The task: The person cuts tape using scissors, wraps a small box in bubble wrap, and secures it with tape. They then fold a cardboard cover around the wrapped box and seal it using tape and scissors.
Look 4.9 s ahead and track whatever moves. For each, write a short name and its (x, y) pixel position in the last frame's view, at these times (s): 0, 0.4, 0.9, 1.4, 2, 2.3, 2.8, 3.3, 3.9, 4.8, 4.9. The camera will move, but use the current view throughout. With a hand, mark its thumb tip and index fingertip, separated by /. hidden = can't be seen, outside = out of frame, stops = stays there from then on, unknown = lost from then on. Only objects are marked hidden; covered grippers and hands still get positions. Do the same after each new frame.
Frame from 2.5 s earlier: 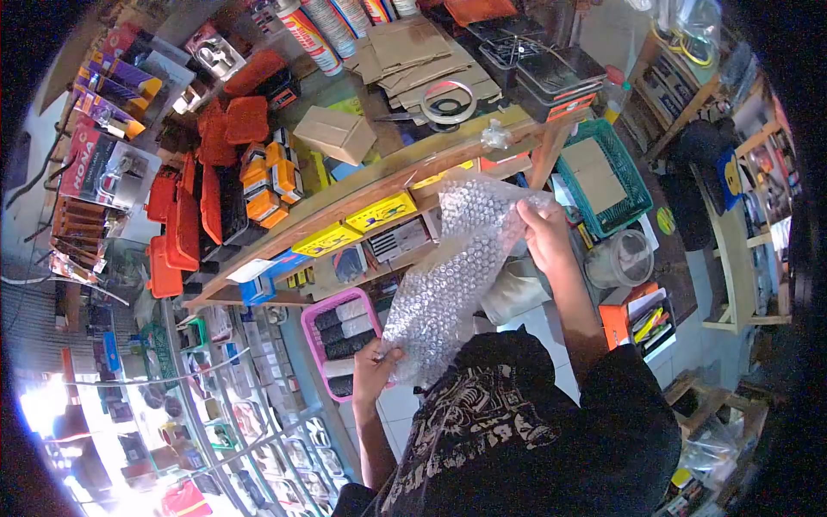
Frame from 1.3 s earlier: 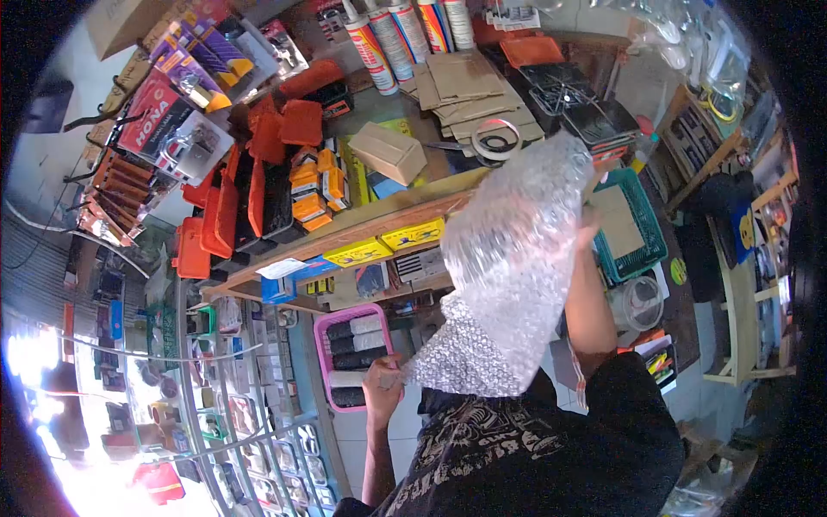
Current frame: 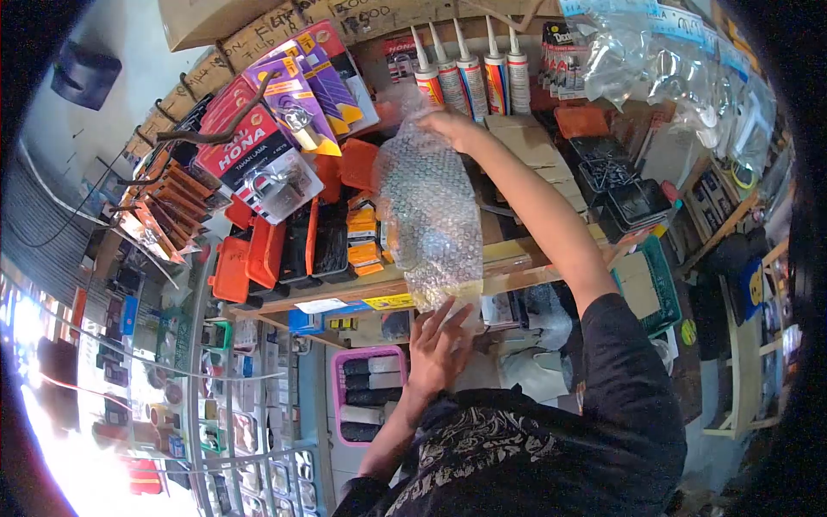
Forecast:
clear bubble wrap sheet: (433, 207) (429, 203) (426, 200) (417, 206) (425, 206) (441, 222) (450, 265) (446, 267) (447, 251) (448, 260) (448, 261)
small brown cardboard box: hidden hidden hidden (456, 219) (522, 245) (558, 241) (450, 231) (447, 233) (443, 218) (452, 236) (451, 235)
left hand: (463, 337)/(466, 323) (461, 332)/(461, 327) (427, 290)/(422, 284) (384, 225)/(375, 229) (414, 259)/(406, 249) (469, 329)/(480, 305) (473, 342)/(487, 321) (474, 349)/(481, 328) (500, 324)/(480, 281) (439, 311)/(426, 302) (447, 311)/(444, 301)
right hand: (412, 121)/(411, 122) (437, 92)/(427, 95) (479, 146)/(481, 131) (450, 242)/(455, 203) (547, 245)/(539, 238) (592, 239)/(573, 234) (477, 222)/(464, 215) (468, 231)/(455, 216) (463, 217)/(452, 199) (476, 249)/(461, 219) (476, 249)/(461, 219)

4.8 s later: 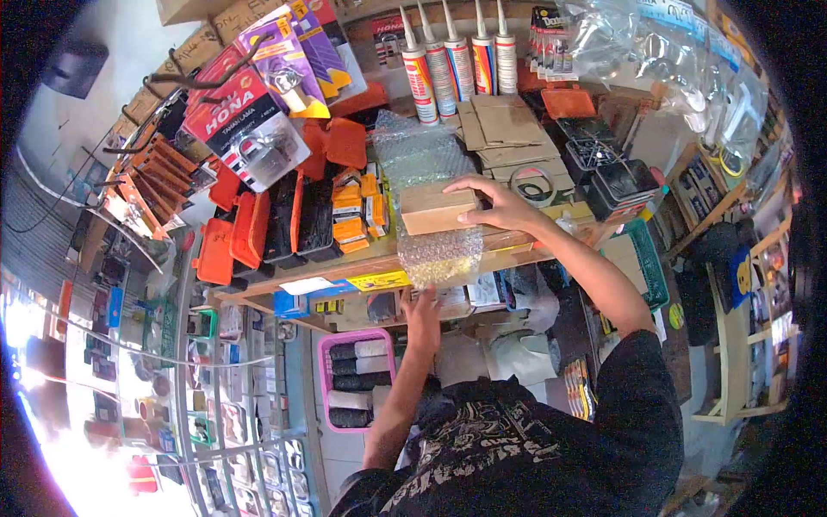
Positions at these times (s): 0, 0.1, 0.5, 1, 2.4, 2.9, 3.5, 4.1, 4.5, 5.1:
clear bubble wrap sheet: (434, 238) (434, 239) (433, 240) (422, 178) (429, 184) (425, 181) (424, 203) stops
small brown cardboard box: (439, 211) (438, 210) (437, 210) (436, 216) (442, 232) (429, 235) (434, 235) (443, 228) stops
left hand: (426, 289)/(412, 281) (434, 289)/(431, 280) (430, 278)/(432, 274) (415, 206)/(424, 204) (434, 202)/(413, 205) (432, 209)/(418, 203) (435, 178)/(436, 175) (442, 160)/(442, 164) (443, 165)/(442, 178) (441, 165)/(435, 167)
right hand: (463, 223)/(448, 194) (463, 223)/(448, 194) (476, 235)/(451, 201) (454, 213)/(448, 195) (462, 201)/(467, 205) (451, 233)/(448, 195) (447, 248)/(435, 215) (439, 225)/(435, 212) (437, 219)/(424, 201) (451, 241)/(425, 202)

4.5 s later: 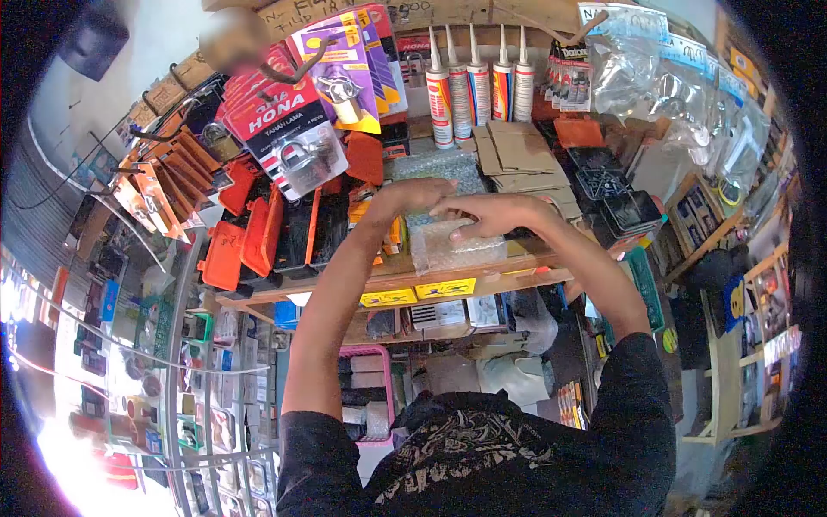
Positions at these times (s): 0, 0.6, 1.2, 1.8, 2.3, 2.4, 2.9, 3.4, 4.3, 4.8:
left hand: (459, 187)/(455, 200) (457, 187)/(449, 189) (453, 179)/(448, 181) (453, 190)/(444, 188) (450, 190)/(453, 181) (450, 188)/(453, 185) (449, 179)/(451, 181) (452, 178)/(446, 179) (448, 170)/(445, 179) (449, 164)/(446, 182)
right hand: (454, 240)/(441, 222) (465, 263)/(442, 223) (452, 237)/(445, 235) (453, 253)/(446, 226) (458, 254)/(449, 227) (455, 246)/(451, 228) (447, 220)/(449, 209) (457, 248)/(446, 211) (444, 217)/(444, 201) (457, 244)/(445, 213)

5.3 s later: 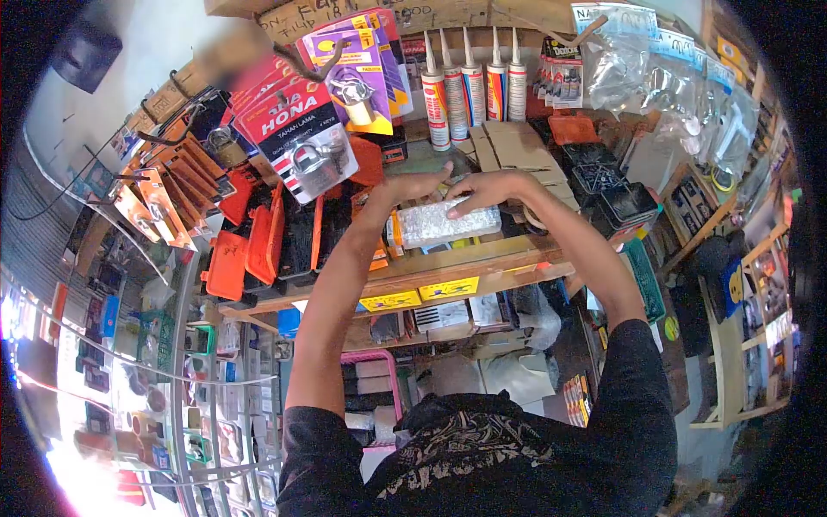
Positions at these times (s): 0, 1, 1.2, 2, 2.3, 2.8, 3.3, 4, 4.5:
roll of clear tape: (544, 205) (544, 205) (544, 205) (544, 205) (542, 210) (570, 233) (578, 331) (587, 361) (555, 352)
left hand: (454, 168)/(447, 194) (433, 192)/(429, 189) (427, 196)/(429, 186) (449, 191)/(446, 186) (460, 180)/(453, 171) (509, 273)/(506, 257) (554, 357)/(538, 291) (568, 365)/(560, 357) (539, 324)/(533, 324)
right hand: (451, 217)/(449, 210) (435, 211)/(438, 202) (443, 215)/(447, 205) (505, 180)/(506, 171) (552, 231)/(552, 222) (583, 271)/(580, 258) (591, 367)/(586, 358) (594, 385)/(596, 383) (564, 386)/(567, 376)

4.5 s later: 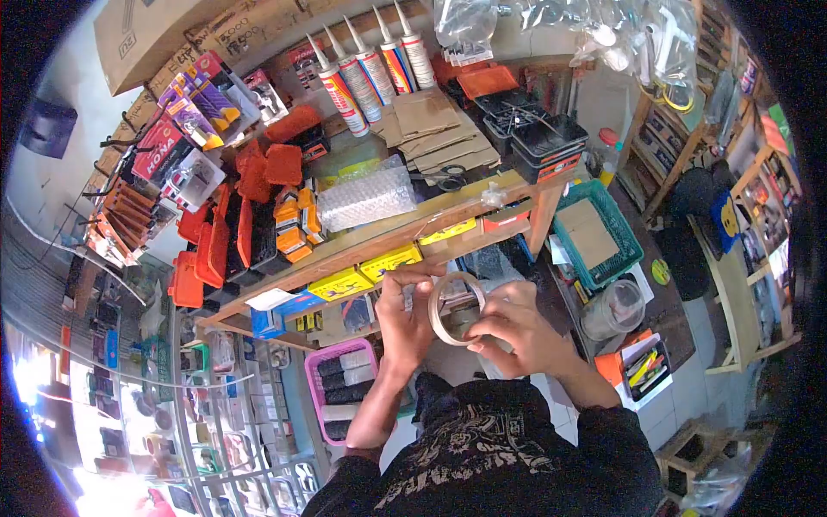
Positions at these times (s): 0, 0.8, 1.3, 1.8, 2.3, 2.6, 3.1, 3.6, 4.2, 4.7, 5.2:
roll of clear tape: (457, 309) (447, 328) (449, 329) (451, 316) (430, 323) (426, 326) (405, 316) (376, 316) (390, 341) (389, 373) (390, 378)
black-handled scissors: (439, 177) (439, 177) (439, 177) (439, 177) (439, 177) (434, 179) (429, 175) (475, 177) (467, 325) (442, 340) (440, 339)
left hand: (429, 279)/(423, 280) (413, 294)/(410, 292) (407, 301)/(408, 293) (459, 351)/(425, 276) (444, 354)/(402, 272) (447, 351)/(401, 271) (425, 339)/(377, 256) (397, 342)/(354, 250) (395, 371)/(382, 271) (396, 397)/(392, 276) (396, 403)/(396, 269)
right hand: (477, 345)/(475, 334) (459, 362)/(461, 348) (456, 362)/(460, 350) (462, 347)/(461, 327) (468, 321)/(455, 296) (450, 183)/(444, 171) (446, 171)/(440, 165) (491, 178)/(475, 160) (497, 353)/(478, 295) (478, 377)/(448, 317) (479, 376)/(445, 318)

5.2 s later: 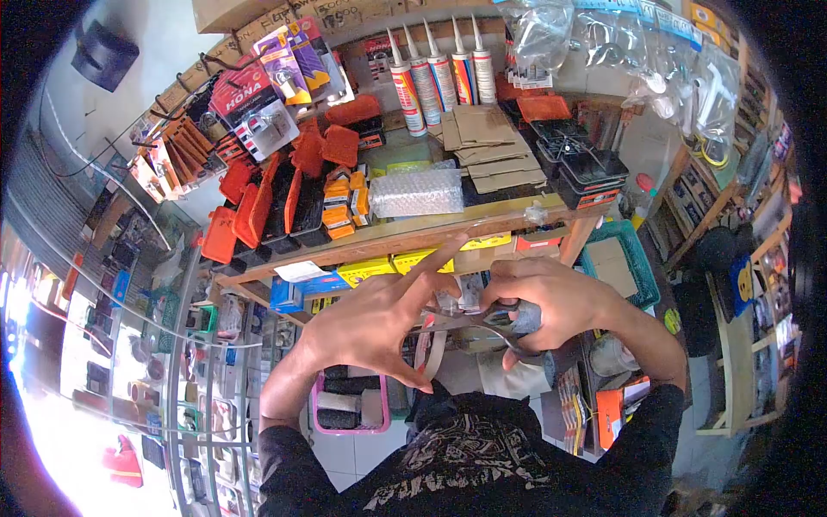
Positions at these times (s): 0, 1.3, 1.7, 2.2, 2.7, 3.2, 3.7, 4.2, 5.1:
roll of clear tape: (432, 349) (451, 336) (450, 330) (454, 321) (477, 355) (470, 343) (476, 393) (473, 400) (475, 411)
black-handled scissors: (481, 323) (498, 305) (496, 299) (515, 298) (537, 316) (537, 272) (505, 354) (516, 384) (499, 398)
left hand: (425, 381)/(457, 247) (441, 365)/(473, 232) (442, 359)/(472, 226) (448, 350)/(475, 222) (466, 388)/(491, 299) (471, 385)/(471, 286) (470, 391)/(468, 362) (474, 378)/(469, 370) (482, 390)/(478, 385)
right hand: (508, 366)/(487, 306) (523, 347)/(507, 298) (524, 344)/(509, 297) (534, 328)/(516, 281) (569, 327)/(539, 305) (537, 325)/(535, 279) (475, 399)/(487, 378) (513, 420)/(515, 389) (517, 439)/(506, 404)

